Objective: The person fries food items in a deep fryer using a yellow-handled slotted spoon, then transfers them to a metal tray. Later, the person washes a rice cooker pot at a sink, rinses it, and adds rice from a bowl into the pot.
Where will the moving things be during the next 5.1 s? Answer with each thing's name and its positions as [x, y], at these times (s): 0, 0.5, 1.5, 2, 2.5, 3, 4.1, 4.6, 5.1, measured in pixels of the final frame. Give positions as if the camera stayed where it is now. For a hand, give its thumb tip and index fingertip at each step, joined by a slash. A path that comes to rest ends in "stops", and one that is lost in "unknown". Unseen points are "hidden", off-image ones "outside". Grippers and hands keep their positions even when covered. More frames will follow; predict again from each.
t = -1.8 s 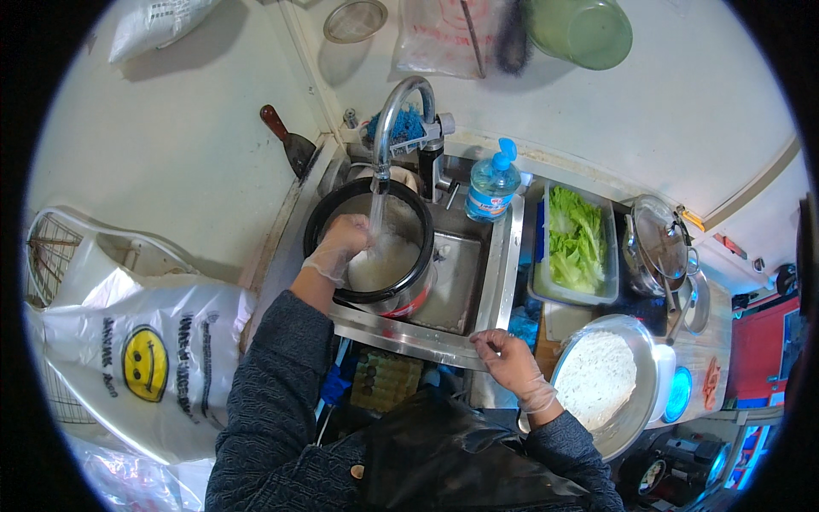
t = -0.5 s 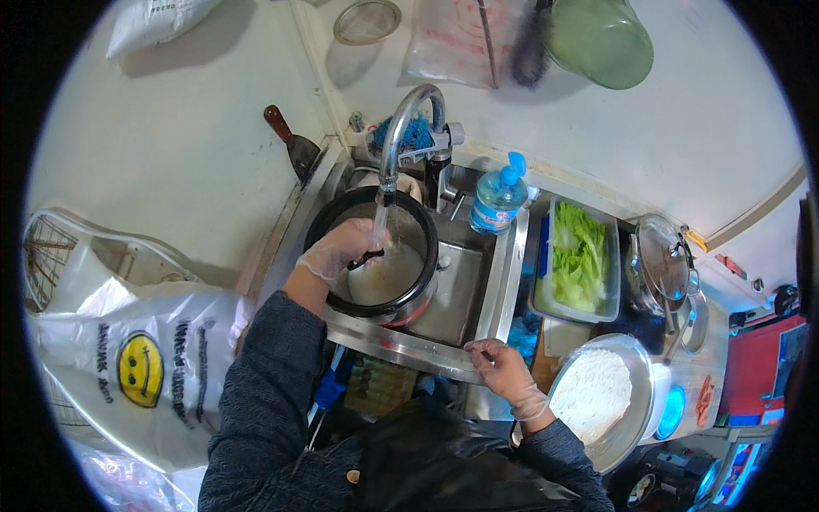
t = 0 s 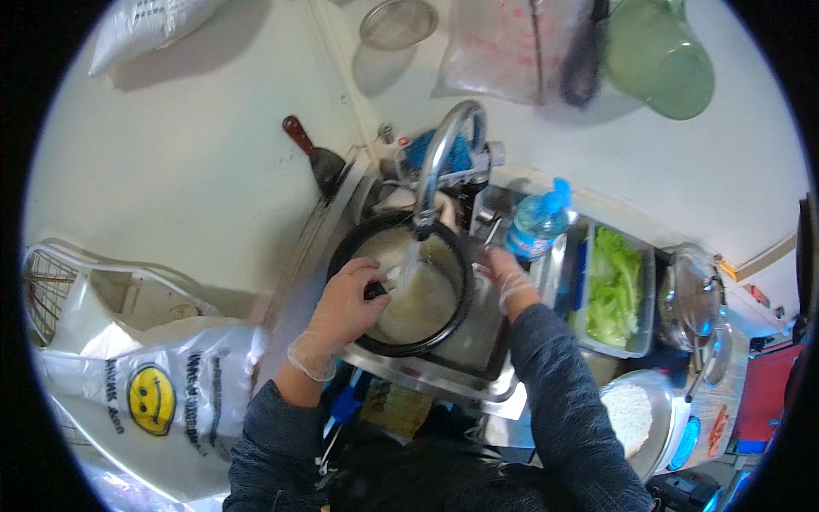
small black plastic part: [375, 289] [476, 294] [655, 480] hidden hidden hidden hidden hidden hidden
left hand: [384, 297]/[381, 275] [378, 302]/[382, 283] [653, 401]/[649, 383] [536, 384]/[539, 369] [362, 270]/[376, 271] [383, 273]/[386, 270] [382, 274]/[378, 269] [382, 272]/[379, 267] [367, 261]/[365, 253]
right hand: [483, 247]/[477, 246] [481, 308]/[484, 298] [655, 478]/[662, 473] [648, 473]/[656, 467] [645, 421]/[646, 410] [569, 404]/[566, 392] [598, 426]/[596, 415] [592, 418]/[590, 408] [693, 436]/[687, 430]

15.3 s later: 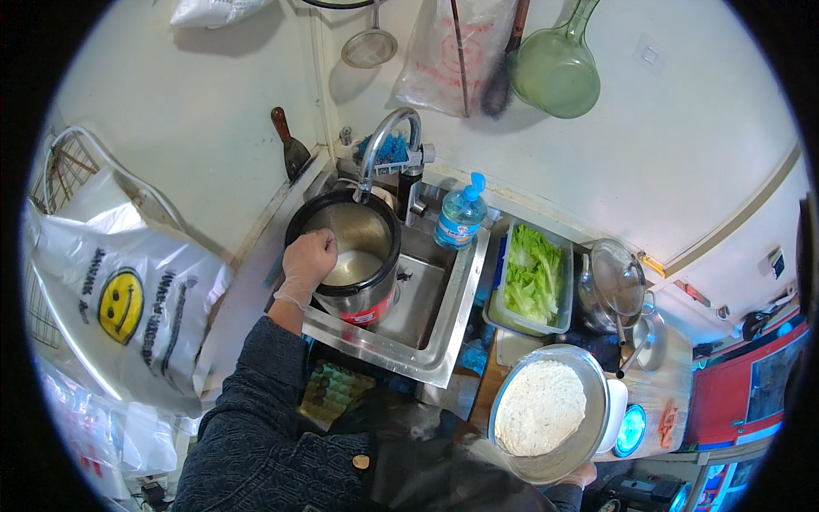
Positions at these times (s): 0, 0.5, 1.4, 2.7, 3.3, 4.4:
left hand: [333, 243]/[328, 244] [319, 245]/[320, 237] [318, 242]/[315, 231] [333, 243]/[327, 246] [334, 245]/[324, 251] [317, 237]/[309, 242]

